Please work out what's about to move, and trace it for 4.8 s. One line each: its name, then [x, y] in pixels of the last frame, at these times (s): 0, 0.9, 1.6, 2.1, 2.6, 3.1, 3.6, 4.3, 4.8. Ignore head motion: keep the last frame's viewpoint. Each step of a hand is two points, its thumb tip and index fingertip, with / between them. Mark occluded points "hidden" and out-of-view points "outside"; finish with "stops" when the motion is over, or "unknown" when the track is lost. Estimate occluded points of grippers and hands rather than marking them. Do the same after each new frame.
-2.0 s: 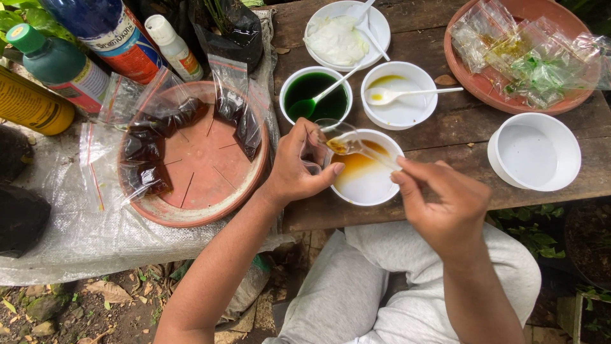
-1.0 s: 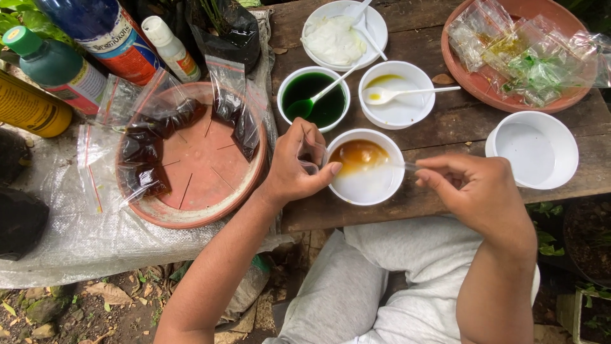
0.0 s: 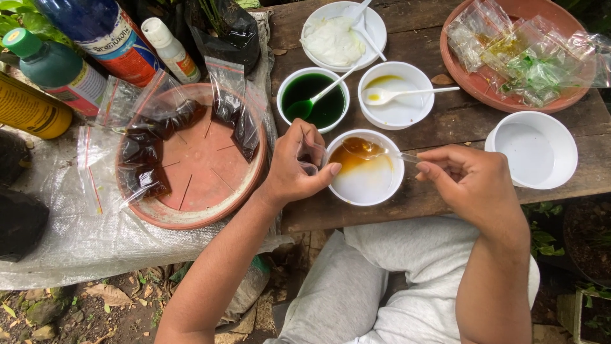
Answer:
clear plastic spoon: [389, 153] [348, 162] [389, 151] [385, 173] [389, 155] [378, 150] [343, 162] [392, 156] [388, 159]
right hand: [420, 166]/[417, 157] [380, 181]/[378, 173] [417, 171]/[418, 158] [398, 179]/[394, 178] [416, 162]/[412, 157] [404, 173]/[412, 159] [373, 179]/[370, 170] [420, 169]/[418, 158] [409, 166]/[405, 166]

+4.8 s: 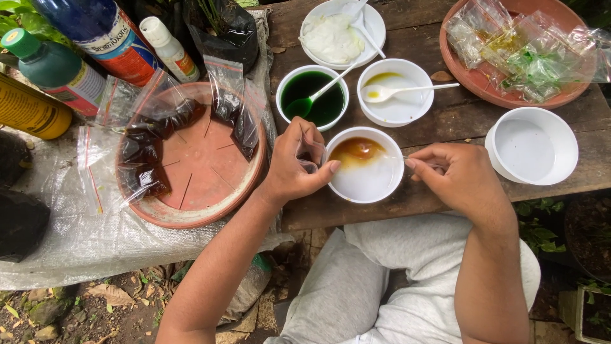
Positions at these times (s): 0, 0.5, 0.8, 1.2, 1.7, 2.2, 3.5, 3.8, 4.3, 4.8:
clear plastic spoon: [388, 157] [387, 148] [376, 148] [349, 159] [388, 139] [384, 166] [356, 150] [344, 158] [363, 149] [387, 172]
right hand: [409, 163]/[405, 164] [416, 159]/[414, 152] [400, 170]/[408, 156] [381, 173]/[378, 167] [417, 160]/[419, 149] [402, 172]/[399, 173] [382, 168]/[383, 159] [372, 175]/[373, 167] [385, 166]/[389, 156] [408, 181]/[405, 173]

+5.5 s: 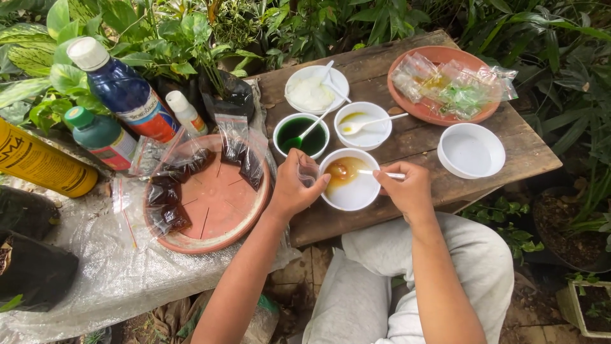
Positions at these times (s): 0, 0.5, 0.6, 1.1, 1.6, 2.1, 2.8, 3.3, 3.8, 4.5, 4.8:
clear plastic spoon: [367, 172] [387, 142] [387, 132] [339, 126] [325, 136] [324, 146] [394, 164] stops
small clear zip bag: [307, 176] [304, 176] [304, 177] [305, 178] [304, 179] [305, 180] [299, 174] [307, 198] [351, 232] [359, 253] [365, 251]
white plastic bowl of brown liquid: [349, 180] [366, 153] [363, 143] [317, 134] [304, 140] [303, 144] [374, 175] [373, 181] stops
left hand: [329, 176]/[307, 166] [326, 175]/[305, 166] [328, 177]/[307, 167] [327, 180]/[311, 166] [327, 179]/[314, 150] [325, 180]/[312, 150] [318, 172]/[300, 164] [300, 190]/[294, 170] [337, 213]/[335, 211] [336, 246]/[331, 247] [357, 246]/[353, 247]
right hand: [376, 173]/[379, 170] [393, 142]/[397, 131] [390, 131]/[397, 118] [344, 126]/[348, 112] [330, 139]/[327, 131] [323, 149]/[321, 145] [400, 163]/[407, 152] [405, 183]/[446, 157] [354, 227]/[350, 224] [377, 241]/[370, 249] [386, 247]/[384, 256]

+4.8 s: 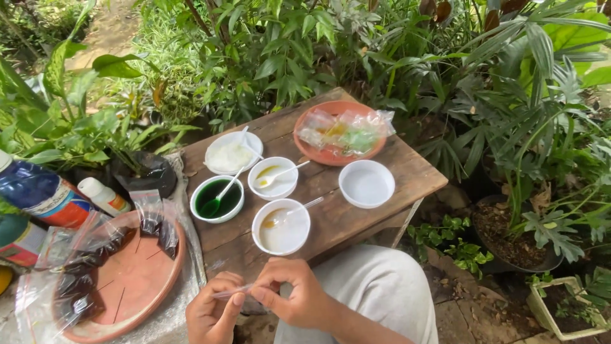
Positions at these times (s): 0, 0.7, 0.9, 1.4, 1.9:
small clear zip bag: [243, 299] [260, 305] [256, 308] [255, 311] [224, 301]
left hand: [240, 295]/[240, 297] [244, 301]/[250, 301] [234, 307]/[251, 300] [254, 304]/[257, 301] [212, 295]/[216, 296]
right hand: [251, 290]/[257, 300] [266, 289]/[265, 298] [266, 290]/[265, 299] [259, 297]/[258, 304] [286, 270]/[280, 267]

